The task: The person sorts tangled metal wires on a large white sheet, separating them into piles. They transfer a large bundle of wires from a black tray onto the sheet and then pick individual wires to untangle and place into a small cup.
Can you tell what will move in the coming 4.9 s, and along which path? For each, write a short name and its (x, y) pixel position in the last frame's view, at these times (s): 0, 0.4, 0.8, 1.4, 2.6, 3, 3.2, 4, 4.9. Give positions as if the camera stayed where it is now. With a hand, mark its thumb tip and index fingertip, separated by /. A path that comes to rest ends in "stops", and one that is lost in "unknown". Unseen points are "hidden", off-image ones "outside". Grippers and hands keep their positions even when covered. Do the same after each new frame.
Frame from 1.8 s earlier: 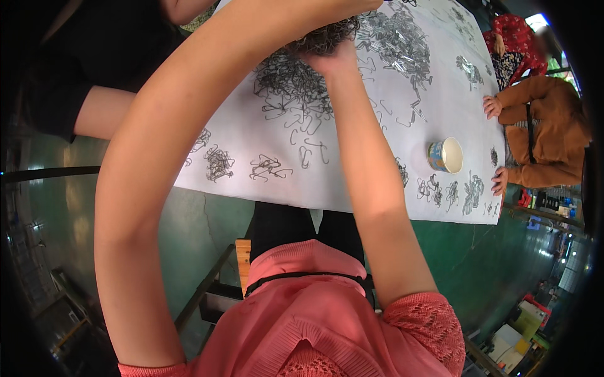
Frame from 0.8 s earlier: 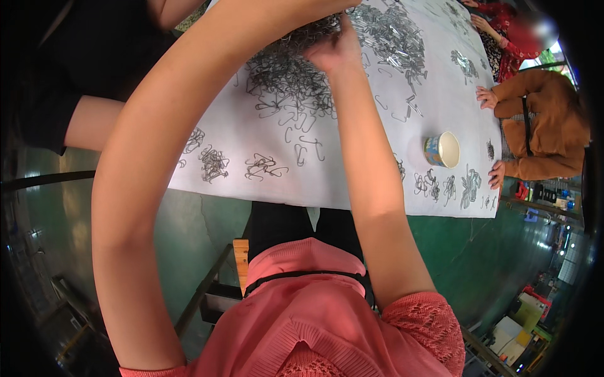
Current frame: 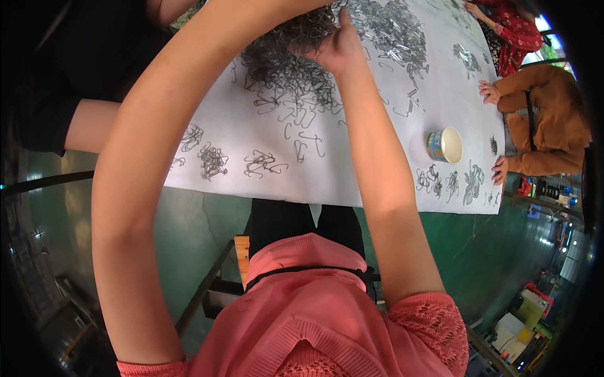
large tangled bundle of metal wires: (293, 23) (286, 18) (292, 18) (280, 10) outside outside outside outside outside
right hand: (346, 6)/(304, 3) (350, 2)/outside (348, 6)/(317, 11) (340, 35)/(320, 38) (325, 8)/(290, 4) (315, 10)/(285, 8) (317, 5)/(287, 1) (328, 7)/(300, 12) outside/(310, 5)

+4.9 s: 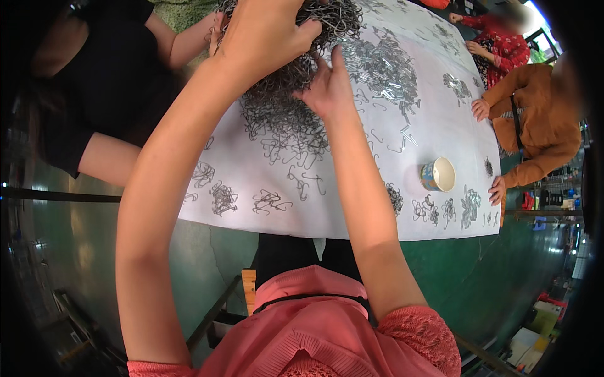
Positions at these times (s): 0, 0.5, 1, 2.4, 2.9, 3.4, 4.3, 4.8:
large tangled bundle of metal wires: (288, 40) (283, 31) (283, 28) (290, 31) (280, 29) (288, 33) stops
left hand: (312, 12)/outside outside outside (321, 19)/outside (316, 23)/(324, 1) (316, 33)/(324, 13) (318, 45)/(327, 25) (318, 43)/(327, 25)
right hand: (341, 44)/(309, 53) (309, 85)/(293, 90) (305, 69)/(279, 55) (305, 57)/(281, 49) (320, 80)/(315, 79) (300, 59)/(274, 59) (311, 61)/(283, 54) (315, 60)/(287, 57)

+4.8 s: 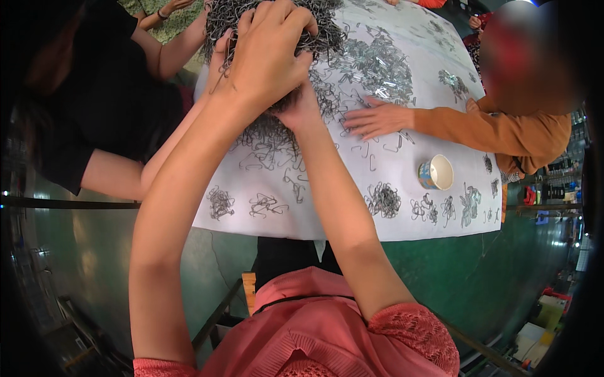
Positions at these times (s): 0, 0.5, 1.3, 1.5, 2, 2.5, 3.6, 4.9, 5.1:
large tangled bundle of metal wires: (274, 40) (272, 36) (268, 42) (268, 44) (265, 44) (268, 42) (271, 37) (235, 23) (235, 23)
left hand: (304, 46)/(311, 28) (303, 42)/(312, 23) (301, 45)/(309, 27) (302, 46)/(310, 28) (300, 43)/(307, 26) (301, 45)/(307, 29) (308, 41)/(314, 28) (309, 128)/(328, 120) (271, 151)/(277, 143)
right hand: (306, 62)/(278, 61) (300, 67)/(269, 62) (298, 63)/(274, 58) (297, 60)/(273, 55) (306, 59)/(276, 55) (310, 59)/(280, 55) (301, 53)/(280, 53) (330, 71)/(328, 66) (343, 15)/(345, 15)

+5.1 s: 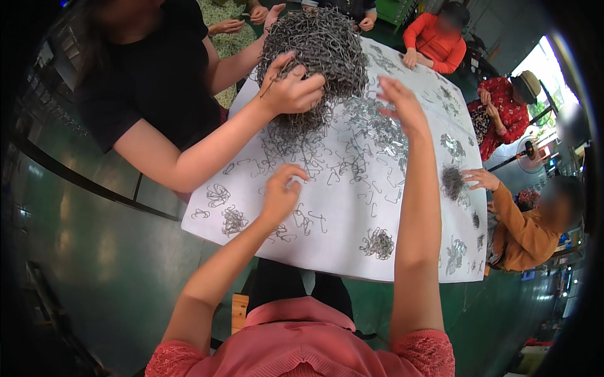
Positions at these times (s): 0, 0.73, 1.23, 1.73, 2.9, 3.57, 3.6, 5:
large tangled bundle of metal wires: (313, 64) (302, 38) (298, 68) (313, 114) (357, 85) (345, 91) (346, 90) (360, 96)
left hand: (297, 181)/(303, 175) (283, 48)/(301, 54) (319, 102)/(316, 112) (306, 168)/(324, 181) (304, 141)/(320, 137) (316, 133)/(332, 132) (318, 132)/(335, 132) (327, 136)/(343, 135)
right hand: (379, 81)/(377, 79) (324, 4)/outside (350, 66)/(355, 46) (345, 119)/(353, 82) (394, 75)/(417, 39) (377, 76)/(397, 43) (377, 77)/(397, 44) (387, 85)/(407, 57)

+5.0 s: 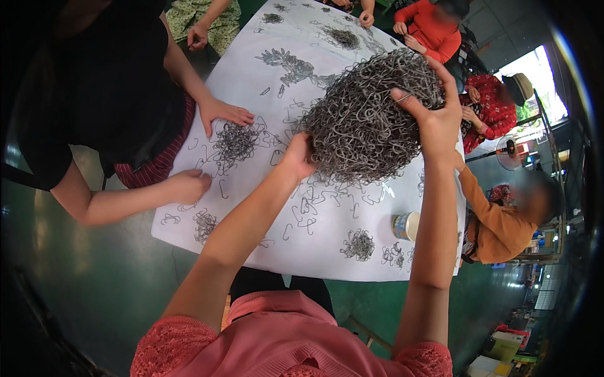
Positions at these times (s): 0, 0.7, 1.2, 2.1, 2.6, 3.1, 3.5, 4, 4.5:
large tangled bundle of metal wires: (374, 117) (373, 119) (395, 115) (384, 116) (385, 121) (382, 126) (380, 130) (401, 122) (396, 121)
left hand: (310, 130)/(327, 129) (309, 130)/(317, 131) (295, 132)/(305, 133) (321, 120)/(342, 121) (323, 125)/(339, 124) (312, 141)/(312, 120) (323, 148)/(308, 126) (291, 135)/(302, 135) (319, 126)/(346, 121)
right hand: (397, 91)/(424, 60) (403, 91)/(429, 65) (441, 82)/(470, 58) (415, 85)/(444, 60) (416, 84)/(444, 60) (419, 93)/(447, 69) (406, 100)/(437, 72) (453, 88)/(481, 63) (440, 91)/(469, 64)

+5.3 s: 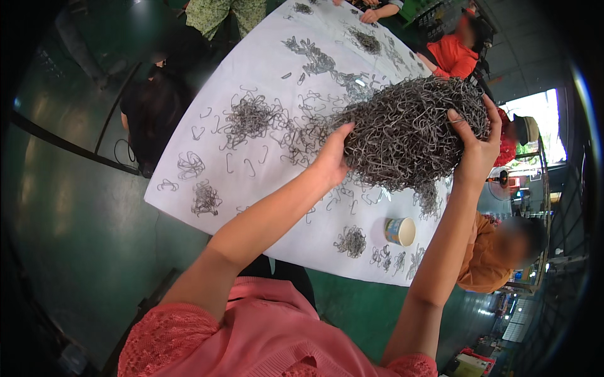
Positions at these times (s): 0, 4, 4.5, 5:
black plastic tray: hidden (177, 318) (169, 292) (179, 282)
left hand: (350, 121)/(363, 125) (180, 370)/(180, 364) (175, 348)/(170, 340) (180, 329)/(170, 328)

